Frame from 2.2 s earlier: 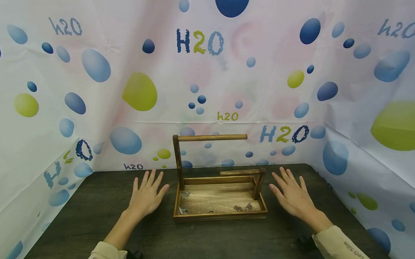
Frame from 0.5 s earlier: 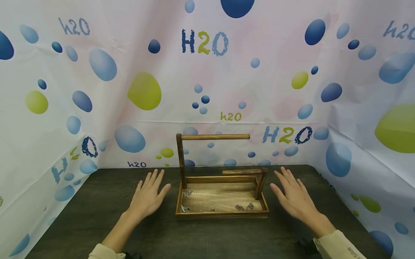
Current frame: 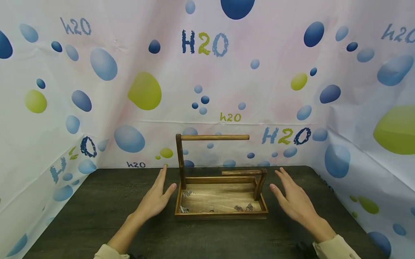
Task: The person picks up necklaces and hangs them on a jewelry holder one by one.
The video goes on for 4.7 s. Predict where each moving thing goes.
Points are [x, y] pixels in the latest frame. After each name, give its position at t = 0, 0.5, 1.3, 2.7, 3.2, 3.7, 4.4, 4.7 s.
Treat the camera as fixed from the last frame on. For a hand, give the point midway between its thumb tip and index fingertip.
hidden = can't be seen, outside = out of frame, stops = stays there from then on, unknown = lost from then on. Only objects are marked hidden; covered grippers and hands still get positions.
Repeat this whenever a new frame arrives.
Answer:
left hand: [170, 175] [172, 176] [177, 179] [178, 182] stops
right hand: [273, 179] [273, 178] [265, 184] [244, 202] [240, 206] [238, 206] stops

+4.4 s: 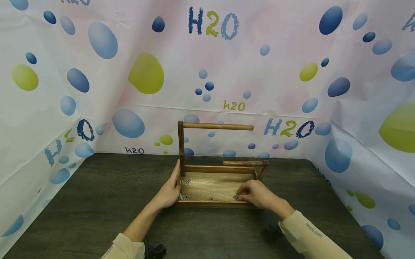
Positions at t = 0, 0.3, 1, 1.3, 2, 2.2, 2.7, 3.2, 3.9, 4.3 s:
silver chain necklace with pendant: [237, 197] [236, 197] [236, 197] [236, 197] [236, 196] [236, 194] [233, 191] [230, 190] [226, 188] [221, 187]
right hand: [238, 198] [237, 199] [238, 199] [237, 198] [236, 193] [236, 191] [235, 184] [231, 181] [228, 177] [224, 174]

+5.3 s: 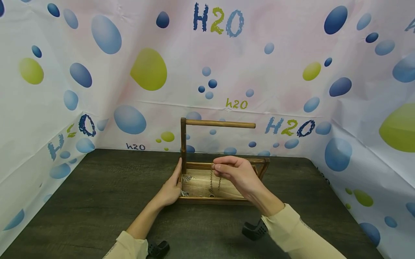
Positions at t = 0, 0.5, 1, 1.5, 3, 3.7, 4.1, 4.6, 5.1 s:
silver chain necklace with pendant: [215, 180] [212, 176] [209, 171] [208, 167] [199, 157] [198, 154] [201, 154] [201, 152] [206, 152]
right hand: [214, 165] [210, 157] [207, 149] [206, 141] [200, 127] [198, 123] [200, 122] [201, 121] [205, 121]

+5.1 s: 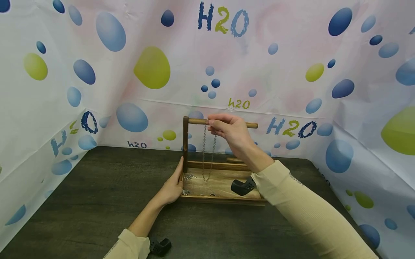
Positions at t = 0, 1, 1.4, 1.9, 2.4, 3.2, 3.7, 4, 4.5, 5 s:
silver chain necklace with pendant: [209, 151] [218, 150] [221, 148] [223, 147] [229, 147] [234, 147] [237, 147] [241, 147] [244, 146] [250, 146]
right hand: [208, 120] [219, 120] [222, 119] [226, 118] [230, 118] [237, 119] [241, 120] [244, 120] [249, 120] [256, 120]

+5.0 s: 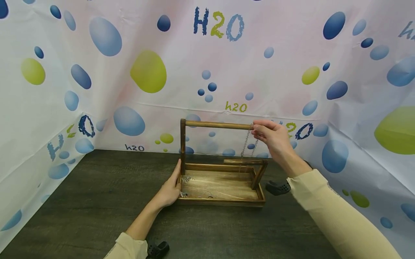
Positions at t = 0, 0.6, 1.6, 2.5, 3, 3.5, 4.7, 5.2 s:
silver chain necklace with pendant: [248, 150] [253, 153] [252, 154] [250, 150] [249, 149] [244, 148] [235, 148] [230, 148]
right hand: [253, 124] [257, 130] [258, 128] [255, 122] [254, 121] [251, 120] [240, 119] [234, 119]

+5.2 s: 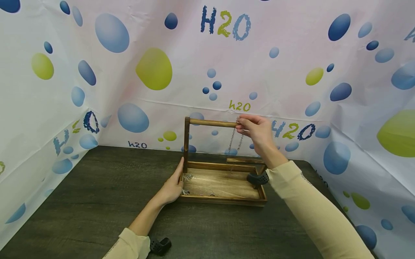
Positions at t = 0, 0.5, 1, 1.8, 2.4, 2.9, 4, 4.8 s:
silver chain necklace with pendant: [234, 146] [230, 146] [225, 146] [217, 147] [212, 147] [204, 148] [199, 149] [199, 149]
right hand: [239, 118] [233, 117] [228, 118] [219, 118] [212, 119] [205, 120] [198, 124] [200, 129]

